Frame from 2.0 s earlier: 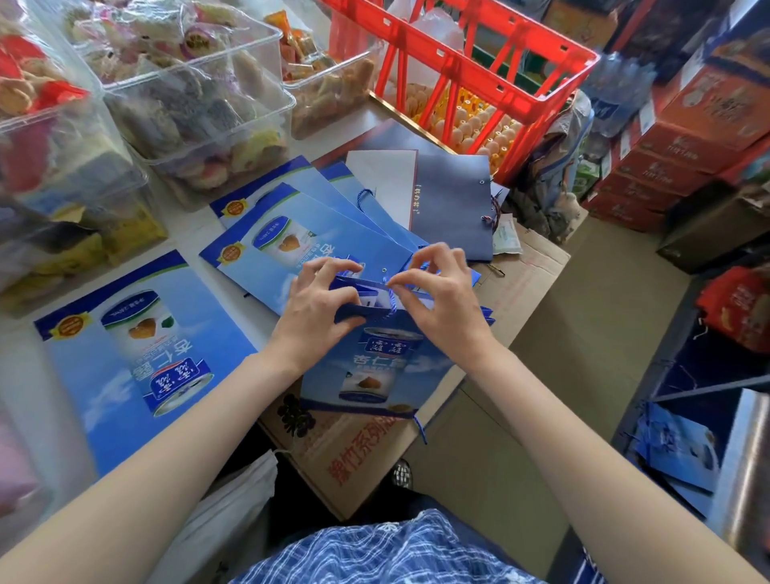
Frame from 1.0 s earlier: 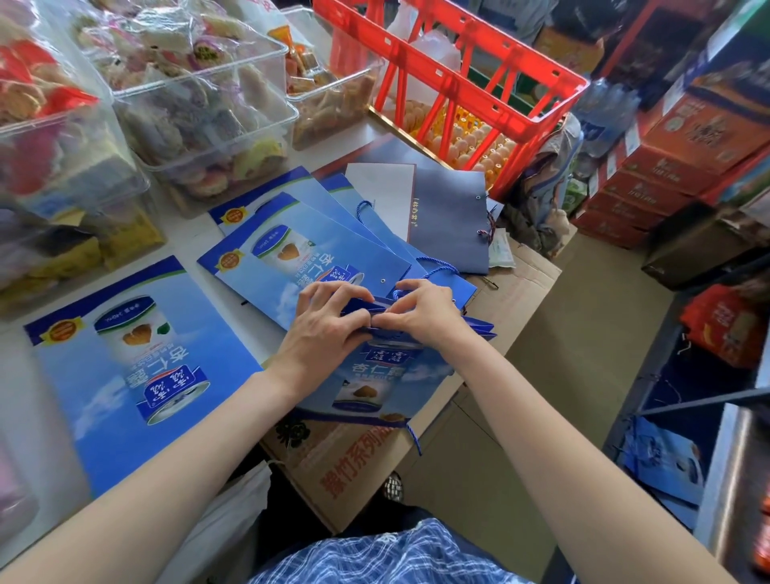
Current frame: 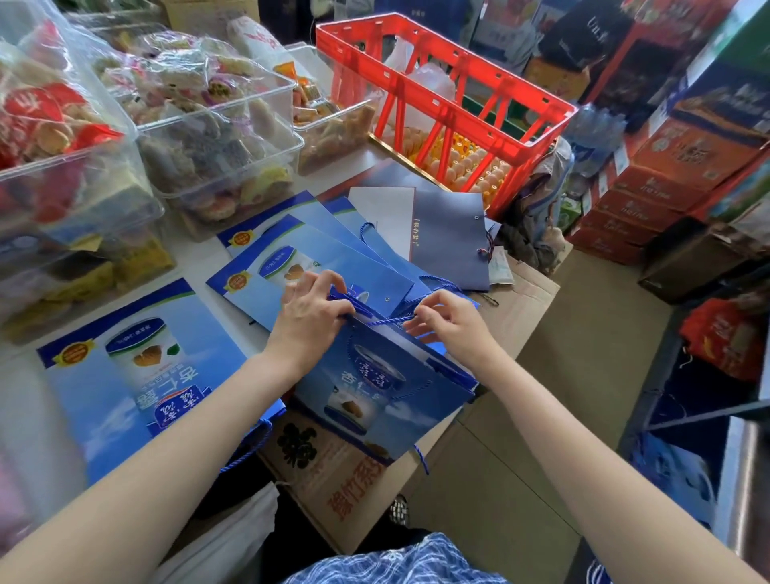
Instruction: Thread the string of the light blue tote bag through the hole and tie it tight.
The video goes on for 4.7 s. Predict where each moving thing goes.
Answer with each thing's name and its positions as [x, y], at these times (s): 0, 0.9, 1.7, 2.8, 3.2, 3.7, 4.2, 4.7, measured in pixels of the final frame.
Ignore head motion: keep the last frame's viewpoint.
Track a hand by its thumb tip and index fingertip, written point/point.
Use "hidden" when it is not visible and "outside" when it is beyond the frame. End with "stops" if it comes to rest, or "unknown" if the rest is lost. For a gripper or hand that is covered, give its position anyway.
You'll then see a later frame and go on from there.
light blue paper tote bag: [375, 383] [384, 401] [365, 413] [366, 416] [366, 413] [376, 414] [371, 408] [385, 404]
left hand: [339, 328]/[345, 322] [354, 340]/[358, 337] [351, 345]/[364, 356] [345, 340]/[348, 335] [349, 345]/[348, 342] [359, 339]/[357, 336] [341, 355]/[327, 348] [346, 341]/[354, 341]
right hand: [418, 307]/[417, 315] [398, 326]/[401, 331] [389, 313]/[384, 320] [363, 338]/[349, 338] [357, 336]/[348, 337] [346, 348]/[348, 338] [350, 346]/[359, 336] [383, 343]/[382, 329]

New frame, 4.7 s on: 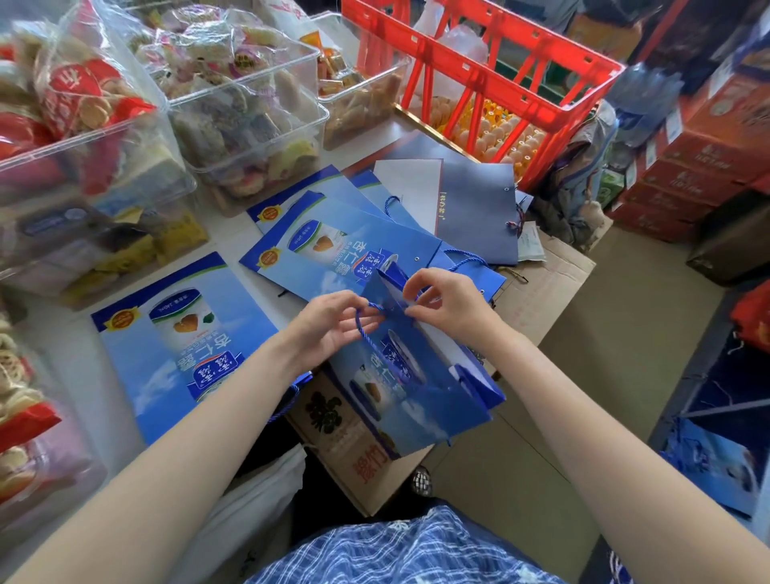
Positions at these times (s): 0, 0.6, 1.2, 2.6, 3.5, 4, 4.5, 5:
left hand: [369, 309]/[376, 309] [357, 279]/[343, 278] [367, 316]/[367, 292] [380, 297]/[379, 291] [375, 296]/[368, 293] [381, 288]/[375, 286] [387, 298]/[382, 293] [380, 295]/[376, 287]
right hand: [405, 312]/[404, 298] [404, 321]/[397, 302] [395, 313]/[380, 297] [386, 300]/[395, 307] [389, 278]/[385, 280] [391, 284]/[385, 289] [393, 283]/[384, 286] [386, 299]/[377, 293]

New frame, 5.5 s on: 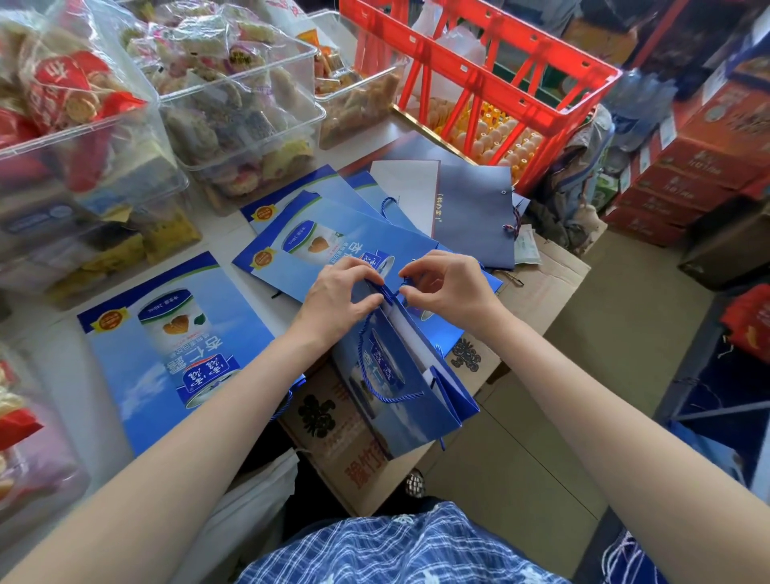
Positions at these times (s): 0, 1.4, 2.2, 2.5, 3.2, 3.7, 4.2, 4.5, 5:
light blue paper tote bag: [397, 373] [393, 373] [361, 393] [374, 394] [367, 399] [358, 397] [347, 400] [340, 392] [347, 394]
left hand: [383, 296]/[383, 281] [358, 300]/[379, 277] [350, 364]/[339, 384] [348, 356]/[340, 376] [374, 369]/[368, 366] [342, 353]/[344, 402] [353, 357]/[350, 367] [353, 350]/[348, 347] [348, 353]/[346, 354]
right hand: [401, 286]/[400, 275] [419, 292]/[427, 277] [370, 350]/[356, 371] [363, 397]/[368, 397] [375, 325]/[370, 335] [352, 330]/[347, 337] [347, 360]/[344, 361] [352, 349]/[351, 344] [345, 342]/[344, 344]

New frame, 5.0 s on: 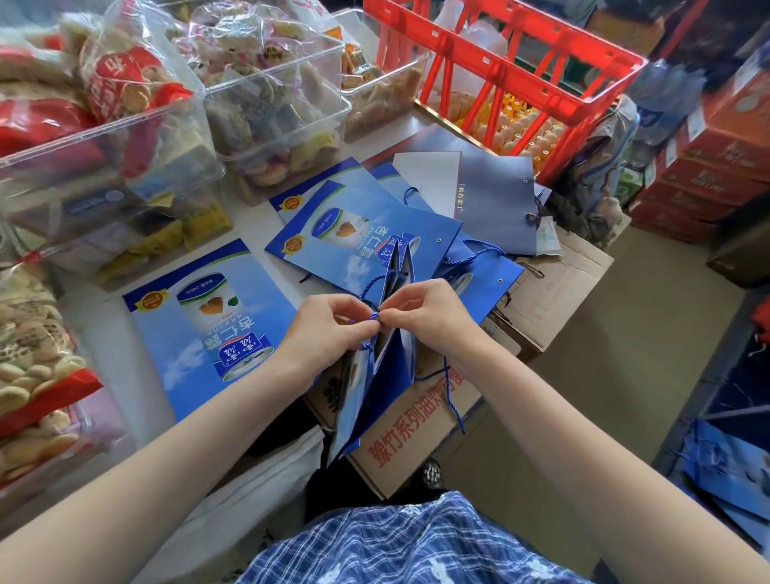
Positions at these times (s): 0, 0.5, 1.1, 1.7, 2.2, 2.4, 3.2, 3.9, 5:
light blue paper tote bag: [378, 361] [386, 360] [394, 366] [398, 365] [395, 369] [399, 365] [397, 366] [395, 364] [393, 391]
left hand: [379, 324]/[378, 324] [388, 325]/[386, 323] [391, 326]/[392, 324] [398, 333]/[375, 307] [408, 342]/[395, 329] [407, 339]/[395, 327] [407, 337]/[402, 346] [390, 320]/[392, 322] [399, 345]/[371, 291]
right hand: [376, 314]/[375, 315] [386, 325]/[384, 327] [393, 332]/[396, 334] [397, 336]/[398, 338] [410, 333]/[402, 329] [402, 329]/[393, 330] [425, 323]/[415, 310] [417, 336]/[400, 314] [391, 314]/[392, 299]

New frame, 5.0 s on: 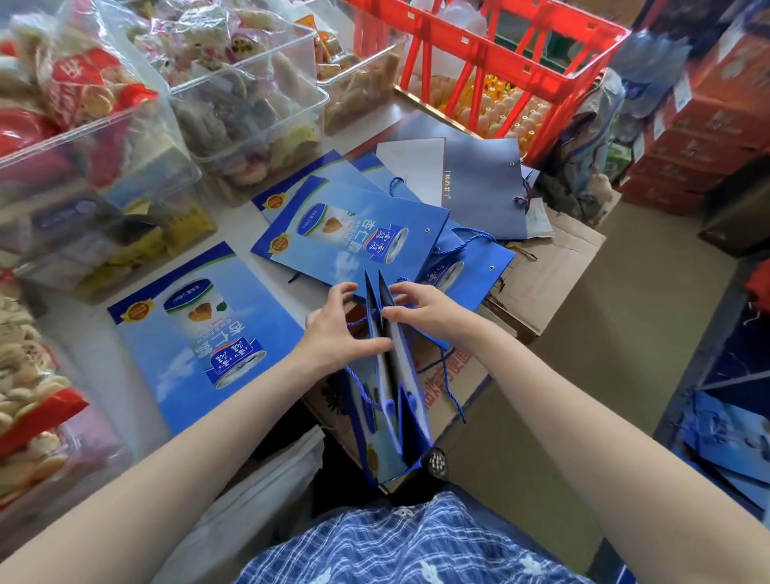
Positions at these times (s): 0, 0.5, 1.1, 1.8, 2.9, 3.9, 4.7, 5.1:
light blue paper tote bag: [387, 388] [403, 399] [399, 387] [464, 403] [646, 335] [193, 347] [216, 326] [241, 315]
left hand: [390, 341]/[359, 288] [382, 338]/[384, 340] [393, 287]/[411, 293] [427, 329]/[420, 329] [505, 361]/[454, 352] [224, 398]/[194, 428] [276, 336]/[248, 315] [359, 282]/[351, 256]
right hand: [380, 311]/[381, 294] [409, 315]/[393, 330] [418, 276]/[409, 313] [506, 276]/[509, 285] [657, 330]/[669, 324] [281, 357]/[298, 326] [385, 288]/[392, 276] [403, 274]/[410, 272]

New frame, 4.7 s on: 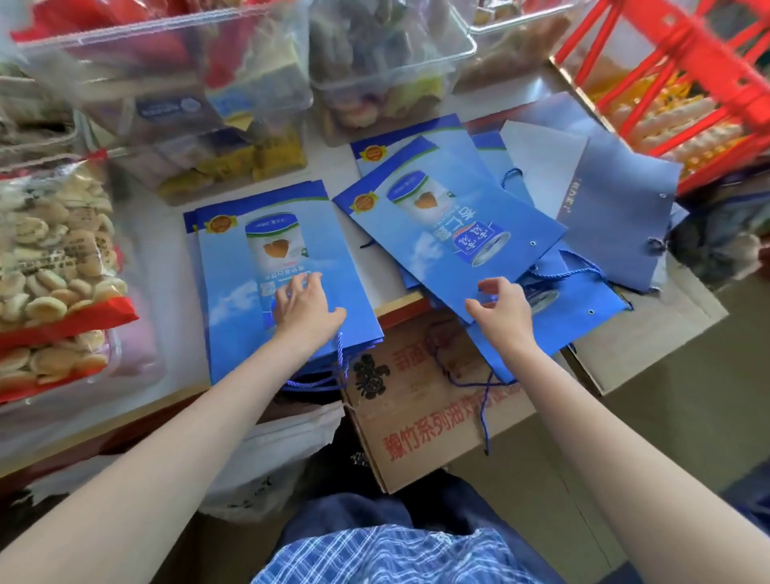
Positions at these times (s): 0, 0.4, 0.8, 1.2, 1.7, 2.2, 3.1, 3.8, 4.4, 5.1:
light blue paper tote bag: [285, 283] [313, 279] stops
light blue paper tote bag: [449, 225] [465, 220] [561, 222] [586, 372] [513, 367] [542, 367] [537, 369] [526, 362] [511, 376] [516, 379]
left hand: [336, 305]/[315, 272] [444, 282]/[445, 248] [585, 231]/[640, 182] [679, 236]/[662, 211] [524, 313]/[539, 283] [554, 330]/[556, 325] [564, 345]/[549, 336] [574, 305]/[547, 297] [485, 296]/[477, 294] [550, 309]/[549, 299]
right hand: [467, 295]/[478, 283] [493, 286]/[501, 287] [654, 262]/[658, 266] [766, 256]/[746, 275] [602, 305]/[599, 314] [633, 312]/[597, 322] [606, 312]/[594, 308] [676, 292]/[677, 291] [641, 282]/[650, 288] [595, 291]/[600, 284]

